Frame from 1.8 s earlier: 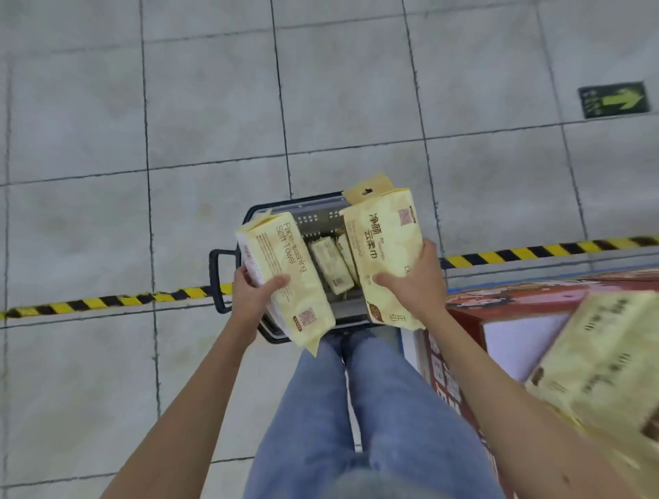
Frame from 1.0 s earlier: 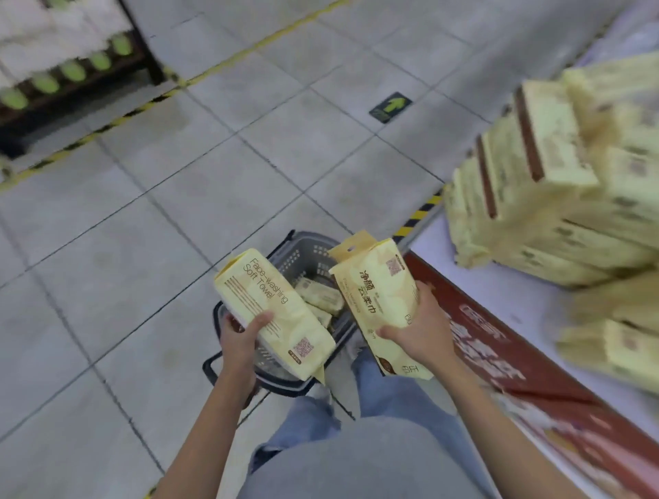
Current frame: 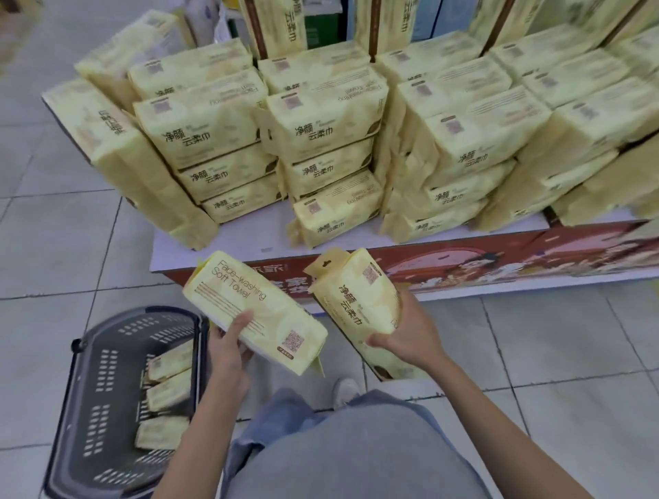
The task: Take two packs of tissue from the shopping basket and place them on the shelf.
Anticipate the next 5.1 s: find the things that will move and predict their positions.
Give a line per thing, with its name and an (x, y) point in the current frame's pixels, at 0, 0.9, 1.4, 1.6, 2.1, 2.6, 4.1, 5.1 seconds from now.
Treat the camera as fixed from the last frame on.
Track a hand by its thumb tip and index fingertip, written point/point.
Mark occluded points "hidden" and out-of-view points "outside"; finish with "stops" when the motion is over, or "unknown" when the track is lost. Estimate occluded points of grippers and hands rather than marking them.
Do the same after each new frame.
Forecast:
yellow tissue pack: (366, 312) (336, 198) (342, 200) (343, 201) (339, 206) stops
yellow tissue pack: (256, 312) (233, 276) (251, 276) (255, 278) (241, 270) (224, 195) (322, 168) (351, 179)
left hand: (251, 315)/(239, 304) (224, 242)/(217, 239) (249, 243)/(244, 237) (255, 241)/(248, 239) (249, 223)/(234, 220) (238, 132)/(232, 123) (311, 155)/(268, 96) (338, 172)/(281, 130)
right hand: (363, 341)/(384, 289) (354, 198)/(321, 160) (367, 197)/(339, 155) (367, 200)/(343, 157) (345, 190)/(341, 164) (312, 124)/(299, 154) (370, 90)/(371, 90) (387, 125)/(400, 134)

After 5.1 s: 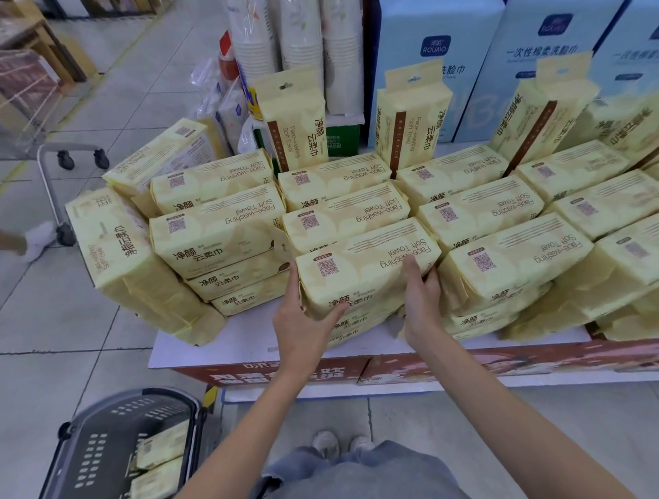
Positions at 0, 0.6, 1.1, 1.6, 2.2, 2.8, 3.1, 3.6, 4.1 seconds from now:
left hand: (353, 305)/(295, 257) (351, 309)/(289, 263) (313, 473)/(297, 463) outside outside outside outside outside outside
right hand: (408, 253)/(422, 253) (396, 288)/(404, 285) (384, 427)/(380, 412) outside outside (95, 485)/(102, 472) (130, 486)/(138, 466) (178, 495)/(168, 461) (156, 488)/(153, 453)

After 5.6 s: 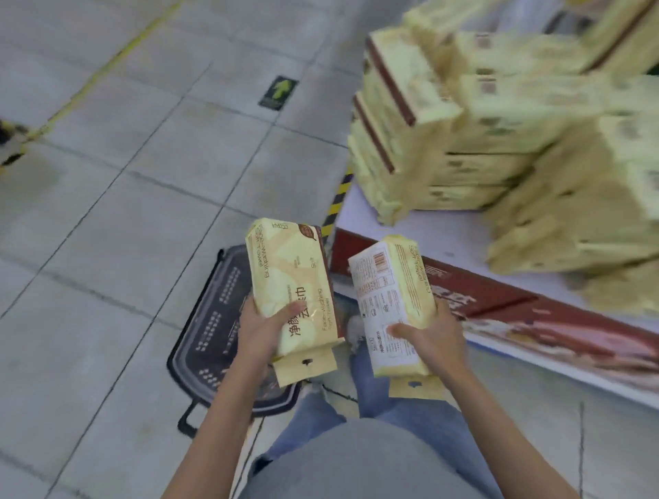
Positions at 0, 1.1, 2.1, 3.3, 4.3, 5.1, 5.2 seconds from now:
yellow tissue pack: (293, 290) (448, 220) (456, 217) hidden (448, 236) stops
yellow tissue pack: (393, 306) (491, 305) (486, 322) (424, 240) (450, 211) (454, 207) (455, 208)
left hand: (310, 306)/(282, 296) (459, 239)/(435, 199) (448, 230)/(453, 197) (527, 180)/(510, 208) (441, 230)/(415, 197) (452, 216)/(417, 184) (453, 214)/(419, 183)
right hand: (391, 328)/(421, 304) (502, 319)/(530, 301) (496, 334)/(529, 318) (516, 245)/(525, 143) (510, 220)/(538, 153) (503, 212)/(537, 198) (496, 212)/(531, 203)

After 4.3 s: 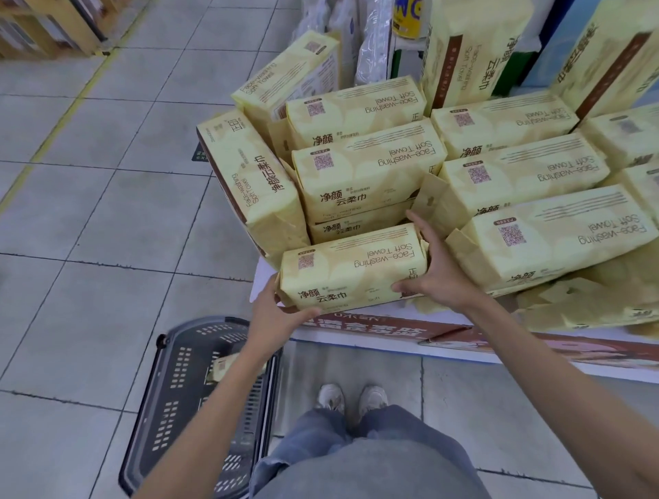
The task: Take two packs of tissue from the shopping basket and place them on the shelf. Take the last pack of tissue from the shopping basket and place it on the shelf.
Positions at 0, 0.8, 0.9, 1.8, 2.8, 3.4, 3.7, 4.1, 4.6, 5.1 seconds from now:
yellow tissue pack: (353, 268) (364, 250) (366, 250) stops
yellow tissue pack: (226, 366) (226, 366) (226, 366) (226, 366) (226, 366) (226, 366) (226, 368) (235, 364) (223, 373) (171, 380)
left hand: (324, 312)/(298, 276) (344, 283)/(302, 257) (345, 281)/(303, 255) (324, 317)/(297, 306) (240, 498)/(238, 493) (167, 380)/(149, 379) (177, 394)/(150, 392) (174, 396)/(150, 396) (159, 405)/(142, 400) (162, 466)/(162, 463)
right hand: (388, 289)/(401, 211) (397, 265)/(430, 241) (390, 267)/(425, 247) (379, 307)/(383, 297) (259, 408)/(257, 393) (216, 375)/(219, 357) (240, 382)/(232, 352) (249, 375)/(238, 350) (233, 381)/(228, 356) (187, 395)/(179, 355)

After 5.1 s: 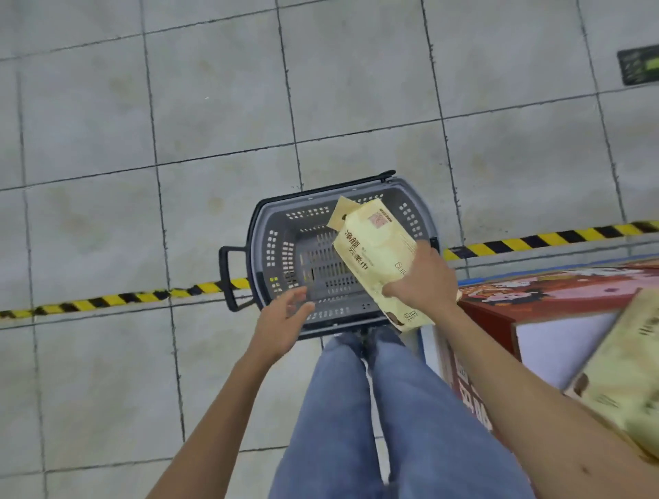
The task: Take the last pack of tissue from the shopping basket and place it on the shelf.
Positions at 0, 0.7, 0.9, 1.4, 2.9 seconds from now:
yellow tissue pack: (389, 263) (404, 428) outside outside outside
left hand: (310, 305)/(308, 291) (308, 369)/(318, 350) (373, 440)/(388, 389) outside outside
right hand: (379, 293)/(414, 252) (370, 487)/(441, 440) outside outside outside

